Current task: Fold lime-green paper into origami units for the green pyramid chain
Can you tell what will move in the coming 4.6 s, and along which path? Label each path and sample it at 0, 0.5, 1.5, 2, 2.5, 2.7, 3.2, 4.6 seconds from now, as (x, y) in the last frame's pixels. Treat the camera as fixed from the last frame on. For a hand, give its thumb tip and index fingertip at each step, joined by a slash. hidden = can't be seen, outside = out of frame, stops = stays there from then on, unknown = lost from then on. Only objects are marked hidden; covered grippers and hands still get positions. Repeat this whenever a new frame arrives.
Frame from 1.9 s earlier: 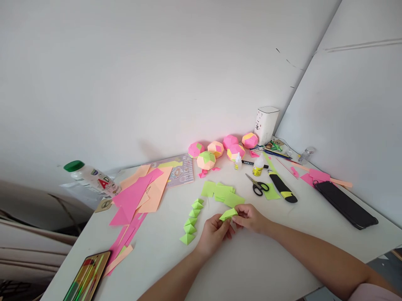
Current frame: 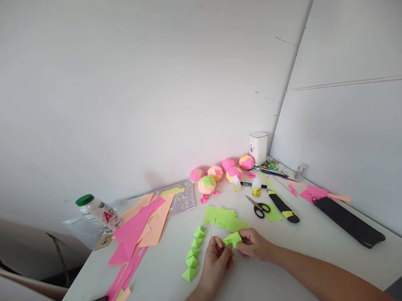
lime-green folded paper piece: (232, 240) (234, 238) (234, 238) (233, 240) (235, 247) stops
peach and green origami ball: (207, 185) (207, 185) (207, 185) (207, 185) (207, 185) (207, 185) (207, 185) (216, 159)
left hand: (231, 242)/(221, 248) (231, 245)/(230, 238) (232, 247)/(231, 241) (232, 246)/(229, 251) (232, 252)/(231, 245) (233, 255)/(235, 244) (232, 250)/(232, 242) (234, 251)/(234, 244)
right hand: (237, 248)/(237, 249) (236, 247)/(237, 248) (238, 247)/(231, 227) (236, 246)/(241, 247) (239, 255)/(248, 252) (238, 255)/(248, 253) (223, 206)/(211, 196) (216, 167)/(219, 151)

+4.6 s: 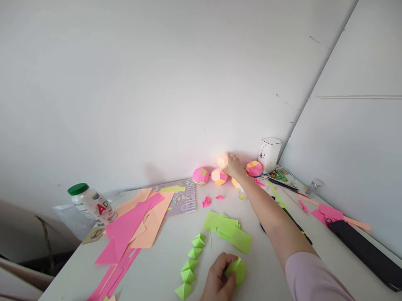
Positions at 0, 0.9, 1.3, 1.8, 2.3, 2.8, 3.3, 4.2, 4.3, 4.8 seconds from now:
left hand: (238, 272)/(237, 262) (237, 270)/(237, 259) (239, 276)/(242, 261) (240, 274)/(242, 260) (239, 279)/(246, 263) (240, 274)/(245, 260) (242, 274)/(248, 269) (238, 271)/(244, 262) stops
right hand: (223, 170)/(228, 153) (240, 266)/(242, 274) (243, 272)/(250, 276) (242, 275)/(251, 275) (243, 277)/(251, 277) (244, 275)/(246, 273) (243, 271)/(243, 267) (243, 270)/(243, 268) (243, 268)/(243, 268) (244, 266)/(244, 269)

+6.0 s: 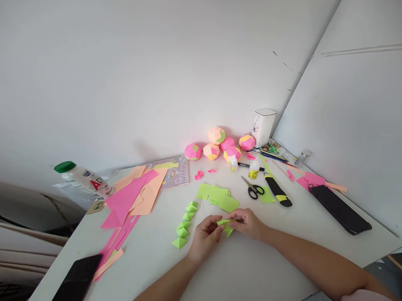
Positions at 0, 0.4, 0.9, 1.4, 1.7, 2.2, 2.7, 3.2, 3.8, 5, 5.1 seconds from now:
lime-green folded paper piece: (226, 226) (227, 228) (228, 230) (229, 231) (228, 228) (229, 235) (228, 235) (226, 227) (229, 228) (227, 226) (227, 225)
left hand: (224, 225)/(222, 219) (225, 225)/(223, 221) (226, 226)/(225, 229) (224, 224)/(222, 231) (217, 220)/(216, 229) (225, 228)/(224, 233) (224, 229)/(220, 234) (223, 222)/(220, 225) (225, 221)/(221, 226) (220, 215)/(217, 217) (220, 215)/(218, 218)
right hand: (228, 223)/(225, 221) (229, 224)/(226, 224) (229, 225)/(227, 226) (229, 225)/(228, 226) (230, 223)/(229, 224) (229, 229)/(228, 231) (233, 228)/(235, 230) (227, 223)/(227, 224) (231, 221)/(235, 227) (229, 220)/(232, 226) (229, 219)/(230, 226)

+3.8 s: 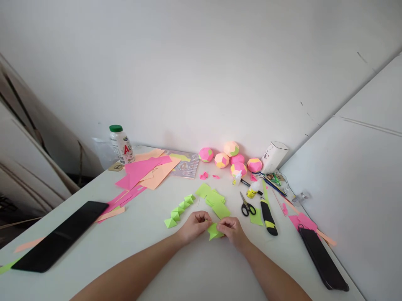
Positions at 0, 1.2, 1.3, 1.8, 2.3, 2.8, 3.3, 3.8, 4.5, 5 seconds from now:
lime-green folded paper piece: (215, 231) (214, 228) (214, 227) (214, 221) stops
left hand: (214, 222)/(209, 226) (212, 215)/(208, 217) (212, 215)/(208, 218) (211, 212)/(207, 211) (210, 214)/(206, 216) (213, 222)/(218, 212) (215, 223)/(217, 215) (214, 221)/(217, 216) (215, 223)/(218, 225) (214, 223)/(218, 226)
right hand: (218, 226)/(220, 233) (217, 223)/(217, 231) (217, 223)/(216, 230) (219, 219)/(214, 216) (218, 220)/(216, 216) (216, 222)/(217, 220) (217, 220)/(219, 224) (217, 222)/(220, 226) (218, 220)/(219, 216) (218, 219)/(218, 220)

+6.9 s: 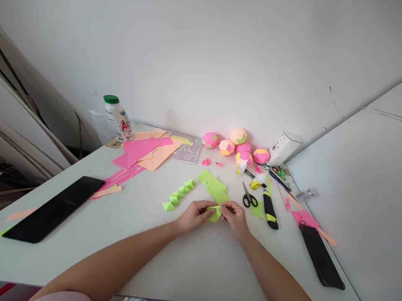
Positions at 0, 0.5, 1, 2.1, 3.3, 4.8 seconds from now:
left hand: (215, 209)/(219, 208) (215, 208)/(217, 206) (215, 211)/(218, 206) (214, 208)/(216, 209) (214, 205)/(216, 206) (215, 210)/(211, 215)
right hand: (221, 207)/(221, 206) (218, 210)/(218, 206) (218, 210)/(220, 208) (219, 209)/(220, 212) (228, 203)/(226, 204) (219, 210)/(218, 213)

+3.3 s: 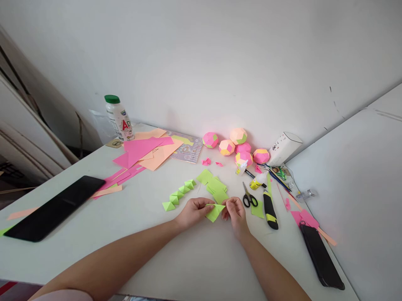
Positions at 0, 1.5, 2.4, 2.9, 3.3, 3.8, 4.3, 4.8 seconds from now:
left hand: (214, 205)/(217, 206) (215, 210)/(211, 215) (211, 203)/(207, 208) (214, 212)/(210, 215) (213, 215)/(209, 216) (213, 208)/(207, 211) (213, 212)/(208, 213) (214, 207)/(210, 208)
right hand: (228, 202)/(226, 204) (219, 210)/(218, 212) (222, 207)/(221, 211) (217, 213)/(216, 215) (219, 215)/(220, 217) (221, 208)/(220, 209) (221, 210)/(223, 215) (223, 207)/(225, 210)

